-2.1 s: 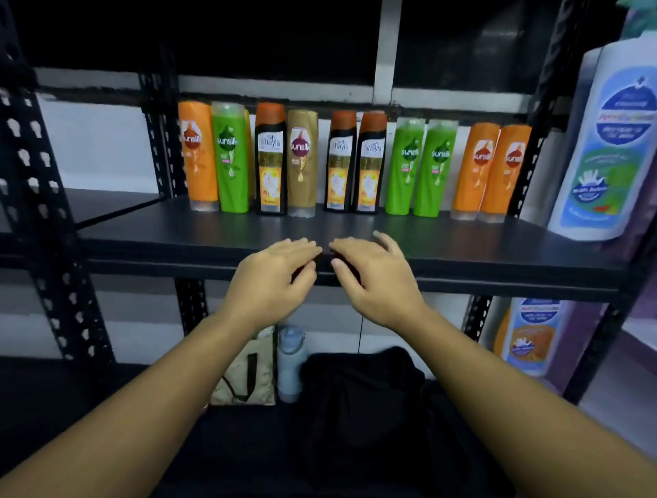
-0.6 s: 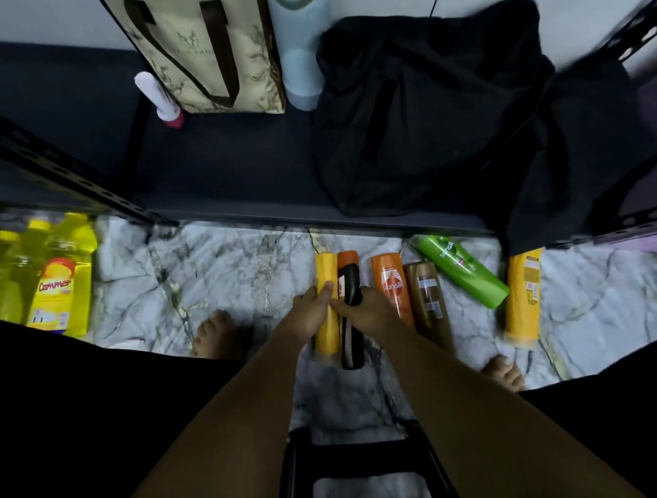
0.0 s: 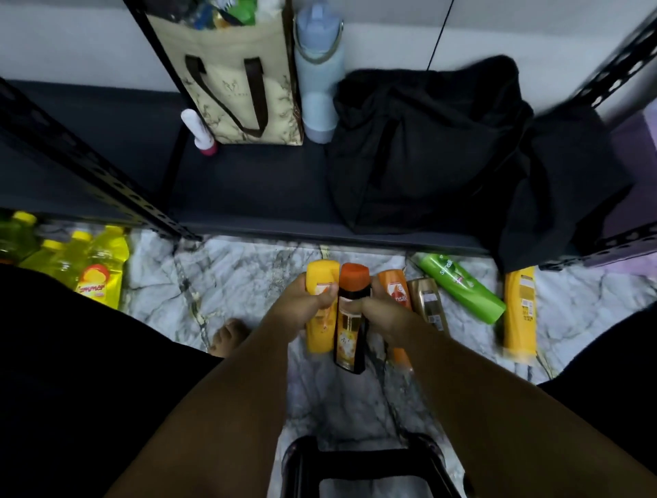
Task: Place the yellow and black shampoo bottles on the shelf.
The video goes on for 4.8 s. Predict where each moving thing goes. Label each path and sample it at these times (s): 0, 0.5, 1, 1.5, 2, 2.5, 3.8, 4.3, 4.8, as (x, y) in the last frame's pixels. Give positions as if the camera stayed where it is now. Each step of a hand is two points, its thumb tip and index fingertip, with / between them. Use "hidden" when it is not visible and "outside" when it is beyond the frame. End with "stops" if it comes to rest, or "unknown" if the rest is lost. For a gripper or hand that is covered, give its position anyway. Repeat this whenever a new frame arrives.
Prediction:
yellow Sunsilk bottle: (322, 307) (338, 314) (353, 331) (346, 331) (353, 336) (524, 252) hidden hidden hidden
black Shayla bottle with orange cap: (352, 317) (376, 324) (382, 336) (383, 338) (399, 345) hidden hidden hidden hidden
left hand: (339, 285)/(333, 284) (356, 320)/(343, 295) (351, 349)/(349, 324) (346, 341)/(341, 313) (369, 313)/(353, 286) unknown
right hand: (338, 307)/(349, 282) (362, 337)/(366, 307) (382, 347)/(375, 321) (383, 340)/(389, 306) (384, 304)/(398, 286) unknown

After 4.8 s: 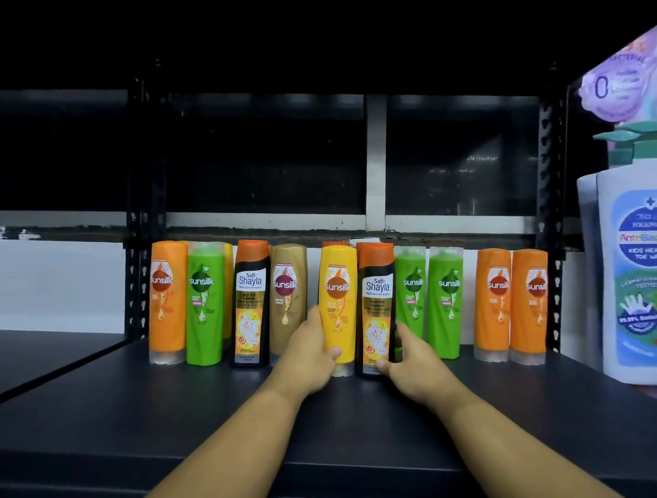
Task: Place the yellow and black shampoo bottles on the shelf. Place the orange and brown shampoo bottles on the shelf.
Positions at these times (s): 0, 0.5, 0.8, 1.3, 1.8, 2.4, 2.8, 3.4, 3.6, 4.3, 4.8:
left hand: (340, 347)/(328, 311) (331, 344)/(323, 315) (330, 344)/(322, 317) (333, 350)/(320, 314) (333, 350)/(320, 317) (326, 353)/(310, 360) (352, 398)/(343, 395) outside outside outside outside
right hand: (378, 365)/(380, 326) (377, 360)/(389, 324) (377, 359)/(389, 326) (374, 356)/(389, 340) (371, 354)/(389, 342) (376, 350)/(390, 348) (378, 388)/(381, 389) outside outside outside outside

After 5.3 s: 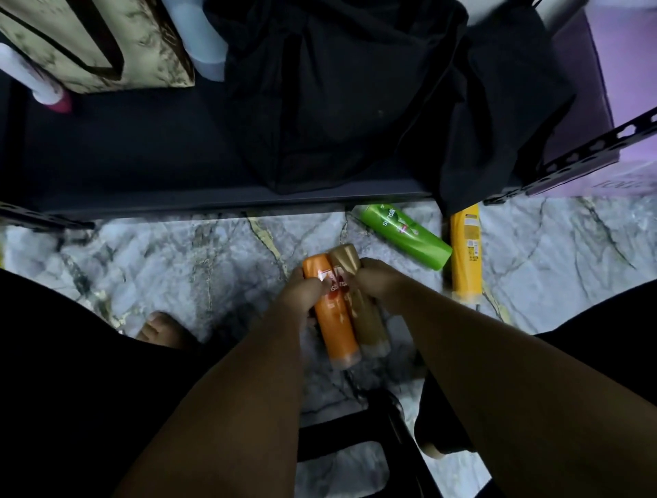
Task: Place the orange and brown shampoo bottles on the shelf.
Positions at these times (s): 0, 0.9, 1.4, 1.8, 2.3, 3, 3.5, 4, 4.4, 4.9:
orange Sunsilk bottle: (332, 310) (303, 318) (296, 329) (290, 336) (294, 339) (269, 336) hidden hidden hidden hidden
brown Sunsilk bottle: (360, 302) (344, 311) (333, 324) (325, 334) (326, 334) (332, 334) hidden hidden hidden hidden
left hand: (329, 281)/(321, 273) (315, 319)/(313, 285) (301, 331)/(301, 288) (295, 336)/(297, 301) (296, 340)/(298, 301) (291, 263)/(269, 236) unknown
right hand: (340, 277)/(344, 278) (355, 319)/(345, 290) (338, 325)/(336, 288) (330, 331)/(326, 303) (340, 326)/(329, 288) (329, 278)/(344, 249) unknown

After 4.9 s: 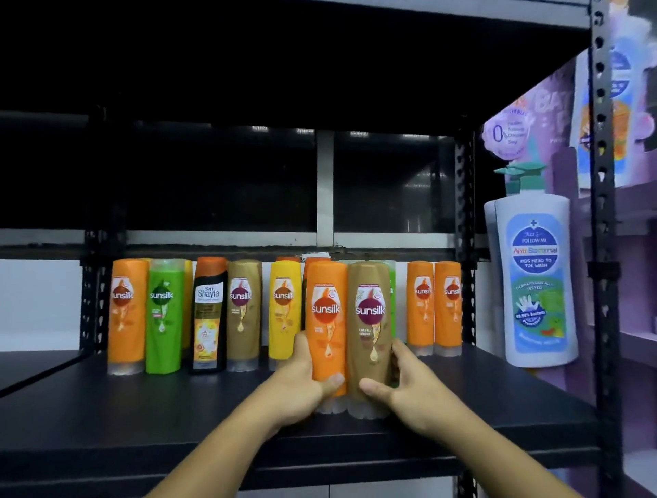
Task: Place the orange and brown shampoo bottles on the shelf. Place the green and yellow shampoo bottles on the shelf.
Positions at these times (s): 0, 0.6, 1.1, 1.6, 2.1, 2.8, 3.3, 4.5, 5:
orange Sunsilk bottle: (326, 336) (362, 317) (359, 315) (358, 314) (358, 315) (357, 314) (351, 318) (351, 318) hidden
brown Sunsilk bottle: (370, 339) (395, 319) (393, 315) (391, 315) (390, 315) (390, 315) (384, 316) (384, 316) hidden
left hand: (344, 369)/(315, 326) (377, 348)/(353, 326) (365, 350)/(347, 324) (361, 349)/(342, 319) (361, 350)/(343, 321) (357, 348)/(338, 316) (363, 380)/(350, 382) outside outside
right hand: (360, 382)/(367, 344) (387, 349)/(398, 329) (390, 357)/(398, 329) (389, 354)/(398, 325) (387, 353)/(396, 325) (387, 350)/(398, 328) (375, 375)/(381, 377) outside outside

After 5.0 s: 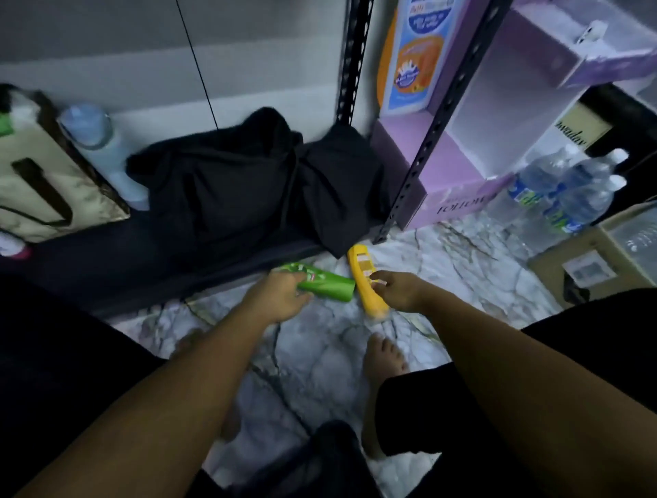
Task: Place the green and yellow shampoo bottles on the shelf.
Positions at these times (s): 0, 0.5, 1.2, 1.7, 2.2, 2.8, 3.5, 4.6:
green Sunsilk bottle: (318, 281) (316, 280) (293, 319) (269, 334) (224, 319) (201, 351) (226, 356) (232, 351)
yellow Sunsilk bottle: (368, 281) (366, 280) (319, 293) (322, 305) (271, 288) (246, 332) (257, 342) (258, 343)
left hand: (317, 295)/(307, 284) (308, 284)/(293, 265) (303, 315)/(296, 295) (287, 328)/(257, 309) (244, 311)/(220, 284) (217, 353)/(196, 330) (233, 362)/(217, 340) (238, 359)/(227, 321)
right hand: (372, 283)/(373, 273) (358, 278)/(367, 263) (328, 309)/(321, 276) (303, 289)/(311, 277) (261, 286)/(270, 275) (256, 333)/(241, 311) (257, 344)/(253, 320) (259, 351)/(253, 314)

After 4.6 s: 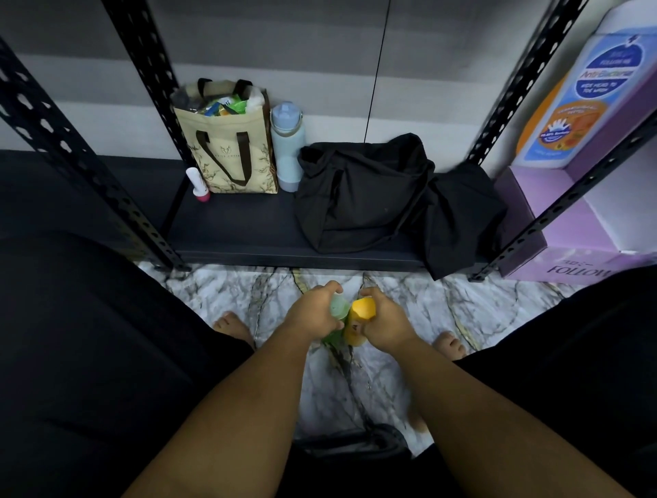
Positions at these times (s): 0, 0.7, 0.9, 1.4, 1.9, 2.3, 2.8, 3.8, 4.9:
green Sunsilk bottle: (338, 316) (337, 287) (356, 215) outside outside outside outside outside outside
yellow Sunsilk bottle: (359, 319) (371, 289) (399, 222) outside outside outside outside outside outside
left hand: (341, 325)/(340, 291) (351, 271)/(346, 252) (367, 189)/(359, 166) unknown
right hand: (359, 326)/(361, 294) (372, 265)/(384, 252) (402, 181)/(408, 175) unknown

